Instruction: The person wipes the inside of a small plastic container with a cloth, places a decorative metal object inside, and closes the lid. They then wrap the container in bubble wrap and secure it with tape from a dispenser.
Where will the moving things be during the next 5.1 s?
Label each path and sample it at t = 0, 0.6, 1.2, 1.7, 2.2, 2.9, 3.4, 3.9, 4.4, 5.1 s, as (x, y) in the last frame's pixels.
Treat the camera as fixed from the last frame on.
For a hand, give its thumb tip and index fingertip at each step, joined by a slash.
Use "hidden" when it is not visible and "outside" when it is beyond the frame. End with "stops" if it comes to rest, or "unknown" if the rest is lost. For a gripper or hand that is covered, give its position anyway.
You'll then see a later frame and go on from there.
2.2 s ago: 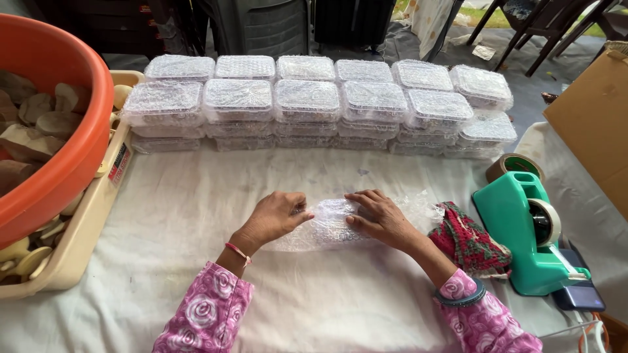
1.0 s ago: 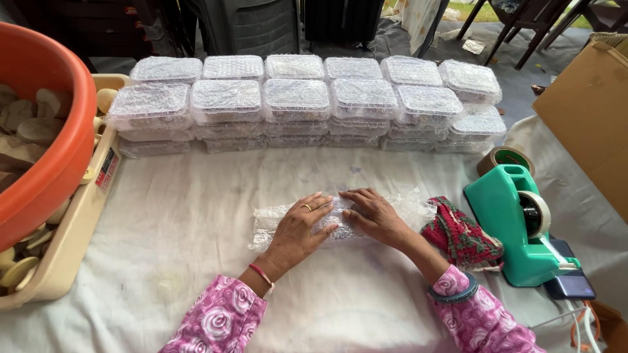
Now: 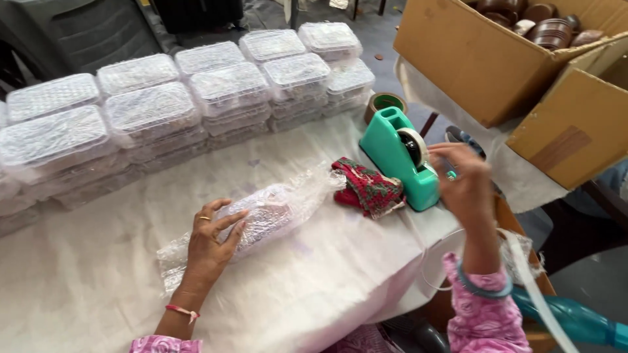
strip of clear tape: hidden (431, 167) (438, 163) (449, 189) (396, 208) (254, 210) (260, 207) hidden hidden hidden
left hand: (245, 226)/(247, 214) (245, 226)/(247, 213) (244, 227)/(246, 214) (244, 227)/(246, 213) (244, 224)/(244, 211) (249, 224)/(248, 212) (250, 224)/(250, 211) (251, 223)/(251, 212) (235, 217)/(226, 200) (209, 242)/(195, 229)
right hand: (426, 160)/(426, 152) (441, 170)/(437, 170) (448, 167)/(452, 165) (456, 188)/(453, 190) (405, 203)/(403, 199) (261, 213)/(266, 210) (262, 212)/(262, 196) (268, 188)/(268, 170) (254, 236)/(233, 209) (243, 235)/(233, 218)

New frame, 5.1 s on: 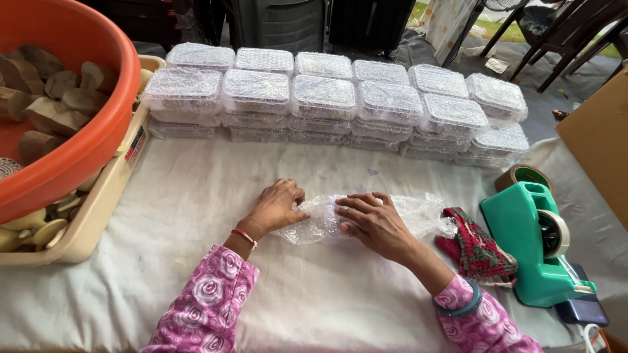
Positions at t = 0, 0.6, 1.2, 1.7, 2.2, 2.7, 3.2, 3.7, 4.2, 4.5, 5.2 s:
bubble wrap sheet: (351, 218) (350, 219) (358, 218) (363, 217) (373, 217) (371, 221) (364, 219) (360, 217) (359, 218) (361, 215) (366, 218)
left hand: (308, 218)/(301, 202) (302, 202)/(304, 194) (305, 232)/(309, 188) (309, 201)/(313, 195) (340, 194)/(338, 189) (356, 188)/(351, 194) (320, 173)/(325, 173) (347, 215)/(345, 191) (350, 215)/(344, 192) (357, 224)/(352, 191) (354, 222)/(358, 199)
right hand: (341, 227)/(338, 209) (326, 221)/(324, 207) (327, 217)/(328, 204) (348, 200)/(345, 188) (359, 209)/(359, 186) (369, 211)/(358, 188) (363, 206)/(364, 207) (364, 205)/(363, 201) (357, 226)/(354, 204) (366, 212)/(362, 206) (366, 222)/(364, 215)

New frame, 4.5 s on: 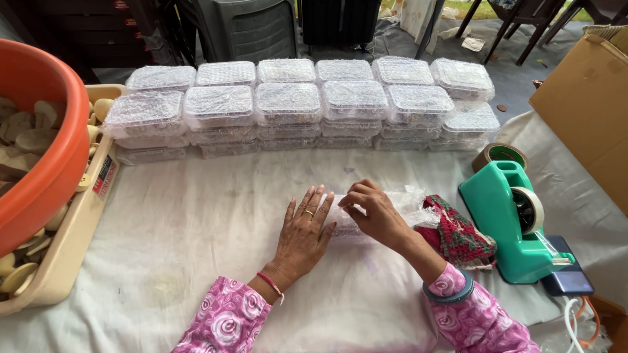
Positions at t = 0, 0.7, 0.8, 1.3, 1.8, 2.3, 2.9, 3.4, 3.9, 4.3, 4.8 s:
small clear plastic container: (333, 217) (339, 218) (341, 219) (348, 220) stops
bubble wrap sheet: (341, 217) (345, 219) (348, 219) (361, 220) (360, 220) (357, 220) (364, 220) (360, 217) (354, 216) stops
left hand: (337, 226)/(329, 193) (334, 225)/(336, 200) (337, 225)/(338, 199) (341, 226)/(344, 204) (343, 234)/(381, 209) (344, 235)/(376, 211) (344, 234)/(377, 212) (345, 234)/(378, 211) (339, 230)/(363, 192) (340, 226)/(357, 176) (342, 215)/(341, 210)
right hand: (345, 213)/(340, 207) (346, 222)/(344, 215) (349, 223)/(346, 215) (387, 213)/(381, 194) (385, 215)/(384, 210) (383, 222)/(382, 213) (408, 226)/(408, 207) (401, 208)/(399, 198) (374, 207)/(374, 205) (374, 198)/(360, 195) (368, 203)/(365, 191)

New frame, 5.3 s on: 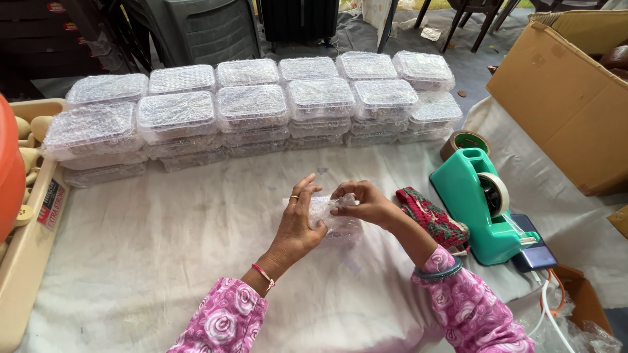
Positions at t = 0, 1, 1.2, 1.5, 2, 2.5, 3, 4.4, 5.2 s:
left hand: (320, 223)/(318, 186) (317, 225)/(313, 215) (318, 236)/(313, 215) (318, 232)/(318, 201) (310, 224)/(295, 201) (308, 225)/(300, 214) (306, 224)/(300, 215) (307, 226)/(308, 219) (311, 230)/(309, 224)
right hand: (334, 212)/(332, 203) (326, 221)/(318, 210) (326, 218)/(315, 201) (324, 210)/(317, 188) (319, 222)/(316, 212) (314, 217)/(316, 208) (321, 214)/(316, 207) (320, 225)/(315, 211) (320, 227)/(314, 209)

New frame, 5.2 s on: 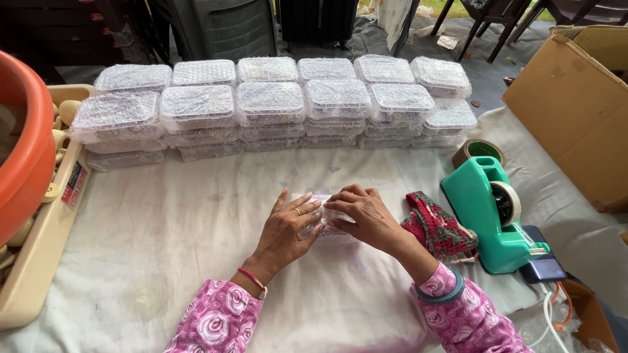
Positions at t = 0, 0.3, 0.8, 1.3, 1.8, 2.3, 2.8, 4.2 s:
strip of clear tape: hidden hidden hidden (521, 224) (531, 217) (546, 251) (539, 259) (326, 204)
right hand: (330, 225)/(325, 206) (346, 204)/(343, 186) (535, 208)/(539, 200) (531, 227)/(527, 228) (542, 219)/(542, 222) (554, 258)/(558, 266) (542, 258)/(545, 260) (329, 200)/(341, 201)

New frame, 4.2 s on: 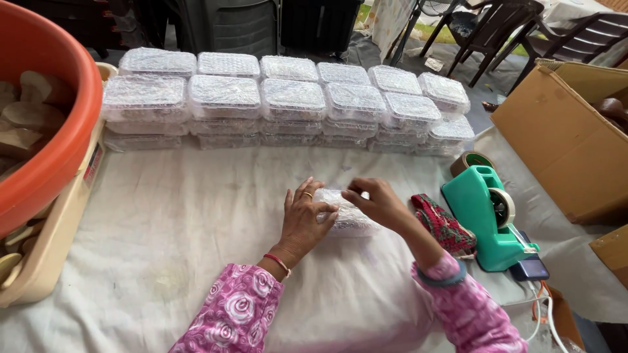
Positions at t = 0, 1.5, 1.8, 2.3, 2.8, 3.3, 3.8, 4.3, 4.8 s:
small clear plastic container: (343, 212) (348, 211) (347, 211) (335, 200) (338, 198) stops
bubble wrap sheet: (343, 211) (348, 210) (347, 210) (335, 200) (338, 198) stops
left hand: (336, 216)/(336, 212) (321, 194)/(314, 185) (320, 197)/(312, 192) (295, 178)/(299, 182) (291, 187)/(299, 173) (307, 211)/(305, 196) (308, 201)/(305, 195) (314, 196)/(302, 187) (319, 204)/(346, 187)
right hand: (345, 194)/(354, 196) (370, 196)/(378, 185) (366, 205)/(373, 196) (369, 220)/(365, 197) (346, 227)/(349, 179) (346, 220)/(350, 182) (343, 220)/(349, 182) (346, 228)/(352, 177) (345, 230)/(350, 178)

